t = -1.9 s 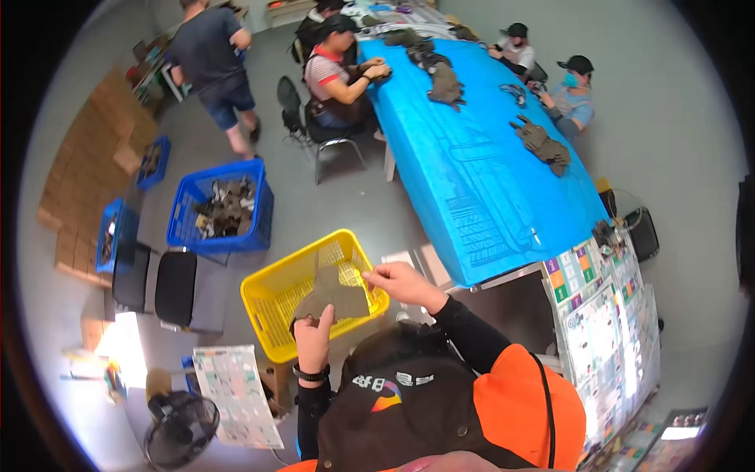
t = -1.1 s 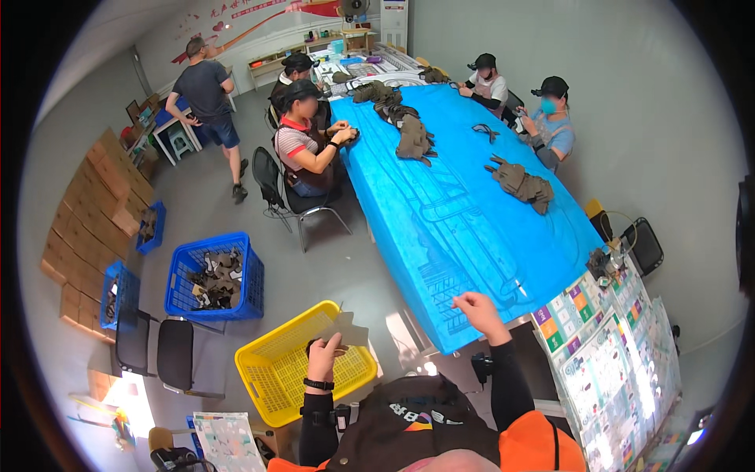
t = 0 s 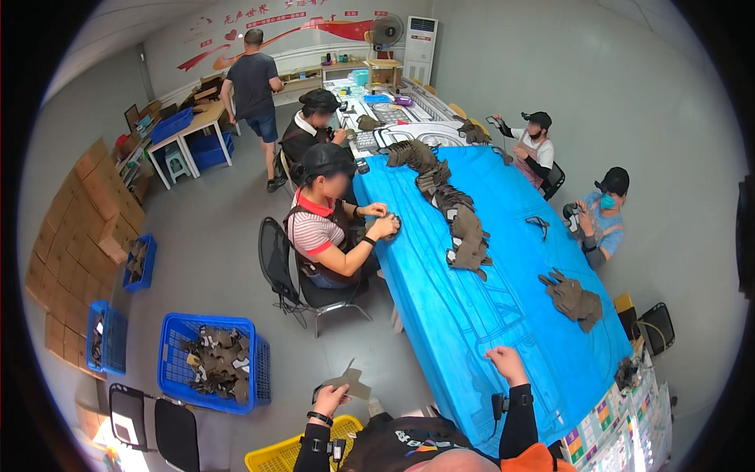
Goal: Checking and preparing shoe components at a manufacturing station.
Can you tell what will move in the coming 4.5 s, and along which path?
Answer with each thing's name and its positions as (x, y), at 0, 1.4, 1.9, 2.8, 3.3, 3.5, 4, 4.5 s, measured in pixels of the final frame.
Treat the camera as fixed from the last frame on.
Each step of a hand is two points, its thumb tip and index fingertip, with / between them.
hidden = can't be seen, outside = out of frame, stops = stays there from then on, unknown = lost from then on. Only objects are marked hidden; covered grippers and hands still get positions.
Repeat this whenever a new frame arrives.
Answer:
flat olive-brown shoe panel: (349, 383) (288, 376) (205, 360) hidden hidden hidden hidden hidden
left hand: (347, 386)/(347, 388) (279, 377)/(283, 384) (202, 368)/(212, 373) (173, 213)/(177, 214) (199, 146)/(201, 147) (219, 127)/(221, 129) (257, 98)/(259, 100) (308, 87)/(310, 89)
right hand: (489, 352)/(488, 358) (375, 301)/(379, 307) (275, 284)/(276, 287) (214, 147)/(213, 147) (210, 101)/(209, 101) (231, 95)/(231, 95) (263, 79)/(264, 79) (303, 94)/(302, 94)

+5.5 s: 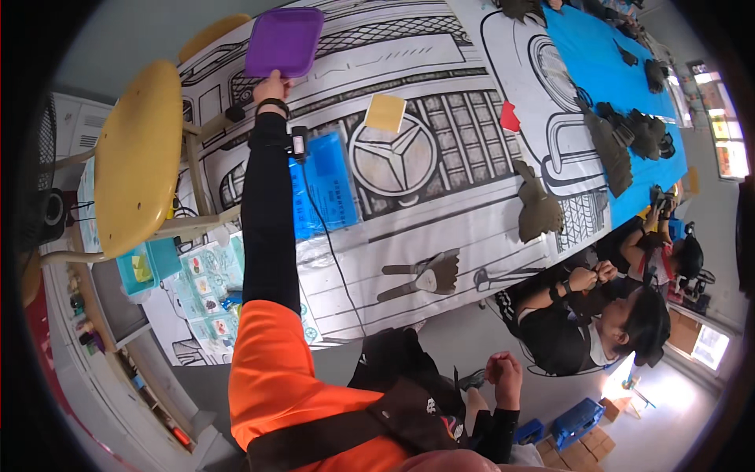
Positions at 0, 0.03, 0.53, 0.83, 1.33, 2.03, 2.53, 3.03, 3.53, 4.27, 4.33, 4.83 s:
purple plastic tray: (284, 42) (280, 43) (291, 70) stops
blue packet in clear plastic: (321, 186) (321, 186) (311, 187) (331, 200) (341, 164) (347, 163) stops
forked brown shoe piece with white patch: (427, 276) (427, 276) (427, 276) (427, 276) (427, 276) (427, 276) (427, 276) (437, 275) (459, 322) (511, 452) (509, 454) (503, 467)
left hand: (288, 72)/(295, 81) (280, 70)/(286, 79) (300, 218)/(280, 221) (365, 198)/(351, 185) (326, 188)/(309, 182) (311, 188)/(307, 191) (397, 296)/(392, 283) (405, 295)/(403, 286) (460, 338)/(455, 336) (524, 455)/(519, 454) (520, 458)/(516, 457) outside/(507, 471)
right hand: (500, 361)/(496, 360) (499, 360)/(494, 359) (493, 343)/(486, 343) (479, 339)/(470, 341) (484, 347)/(477, 347) (495, 360)/(488, 359) (495, 362)/(488, 359) (494, 372)/(488, 371) (487, 394)/(481, 391) (469, 444)/(464, 441) (468, 446)/(463, 443) (462, 453)/(458, 449)

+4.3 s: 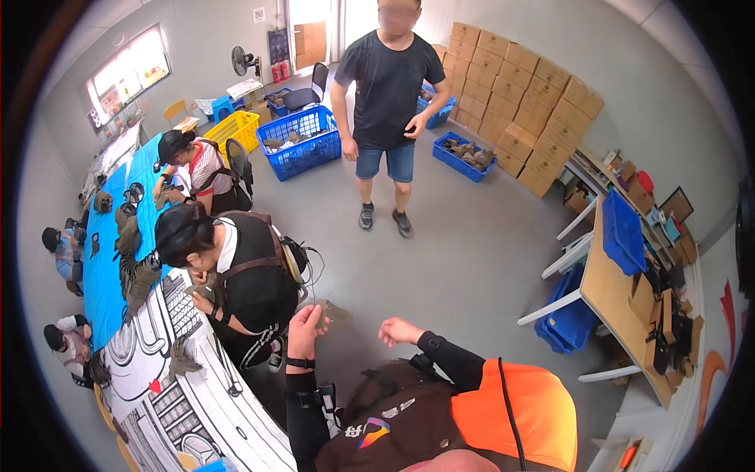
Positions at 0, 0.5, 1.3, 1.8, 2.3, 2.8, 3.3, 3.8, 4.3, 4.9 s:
forked brown shoe piece with white patch: (332, 312) (359, 298) (358, 292) (340, 228) hidden hidden hidden hidden hidden hidden
left hand: (318, 306)/(324, 308) (347, 298)/(352, 300) (346, 316)/(351, 320) (339, 361)/(342, 358) (328, 454)/(332, 450) outside outside outside outside outside
right hand: (383, 328)/(380, 337) (404, 319)/(400, 328) (407, 325)/(402, 331) (397, 329)/(395, 337) (389, 358)/(387, 358) (376, 391)/(378, 387) (380, 405)/(380, 400) (383, 387)/(385, 385) (377, 366)/(379, 364) (374, 383)/(378, 379)

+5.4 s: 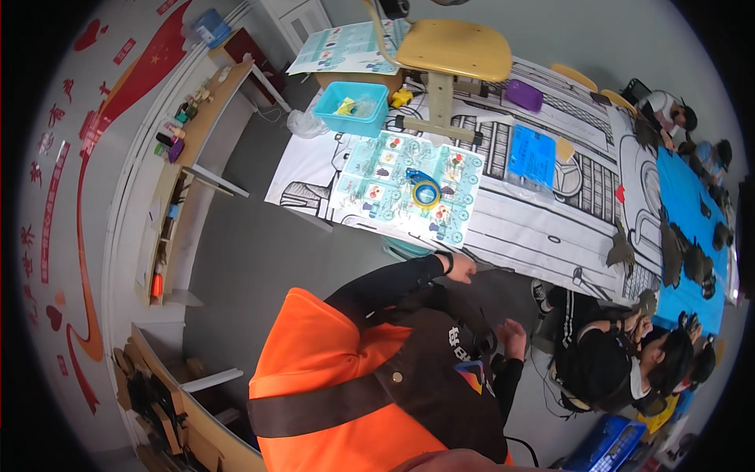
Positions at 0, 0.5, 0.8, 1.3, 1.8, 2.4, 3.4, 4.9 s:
left hand: (467, 283)/(470, 273) (463, 270)/(465, 265) (452, 256)/(455, 254) (478, 280)/(477, 283) (478, 253)/(475, 255) (486, 220)/(481, 209) (487, 213)/(481, 198) (352, 224)/(347, 213)
right hand: (506, 324)/(506, 321) (473, 270)/(473, 264) (461, 260)/(462, 257) (477, 292)/(483, 288) (481, 295)/(484, 287) (541, 250)/(540, 253) (565, 213)/(566, 210) (479, 255)/(482, 254)

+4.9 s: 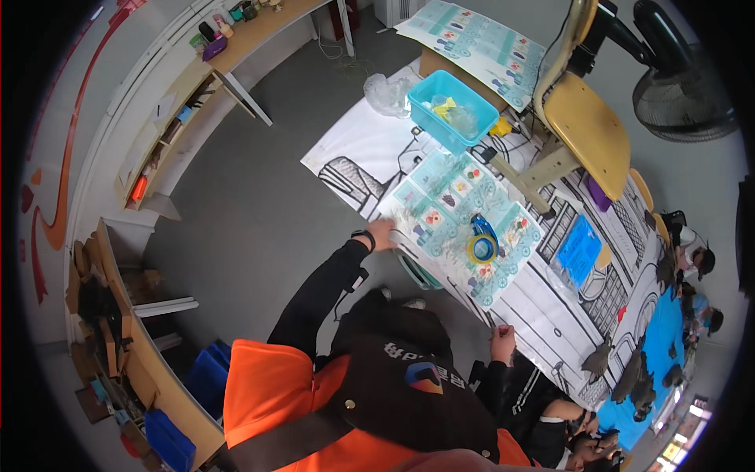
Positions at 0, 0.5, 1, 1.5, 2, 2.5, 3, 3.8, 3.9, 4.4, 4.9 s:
clear plastic bag of white parts: (387, 94) (387, 94) (379, 111) (389, 125) (395, 204) (398, 288) (351, 435) outside outside outside outside
left hand: (396, 246)/(394, 229) (380, 114)/(392, 90) (363, 105)/(366, 108) (370, 111)/(382, 118) (379, 188)/(394, 194) (373, 279)/(424, 257) (353, 436)/(387, 431) outside outside outside outside
right hand: (498, 329)/(501, 329) (467, 296)/(472, 299) (436, 257)/(440, 263) (420, 243)/(415, 246) (382, 206)/(396, 206) (387, 296)/(404, 296) (340, 445)/(345, 443) outside outside outside outside

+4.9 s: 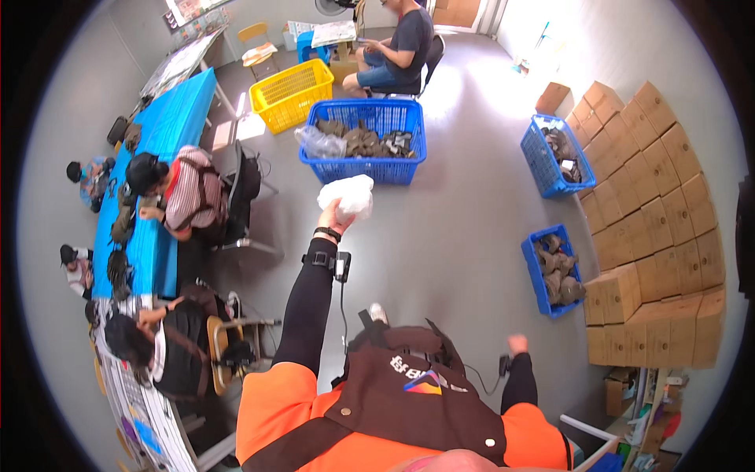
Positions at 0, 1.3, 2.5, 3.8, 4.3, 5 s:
clear plastic bag of white parts: (347, 196) (386, 91) (391, 131) (391, 131) (391, 131) hidden
left hand: (340, 197)/(341, 197) (382, 67)/(383, 71) (387, 110)/(383, 117) (436, 229)/(435, 235) (455, 268)/(459, 270) (633, 73)/(601, 42)
right hand: (512, 342)/(513, 344) (491, 196)/(493, 201) (485, 159)/(488, 164) (466, 141)/(465, 143) (459, 164)/(459, 163) (394, 202)/(391, 204)

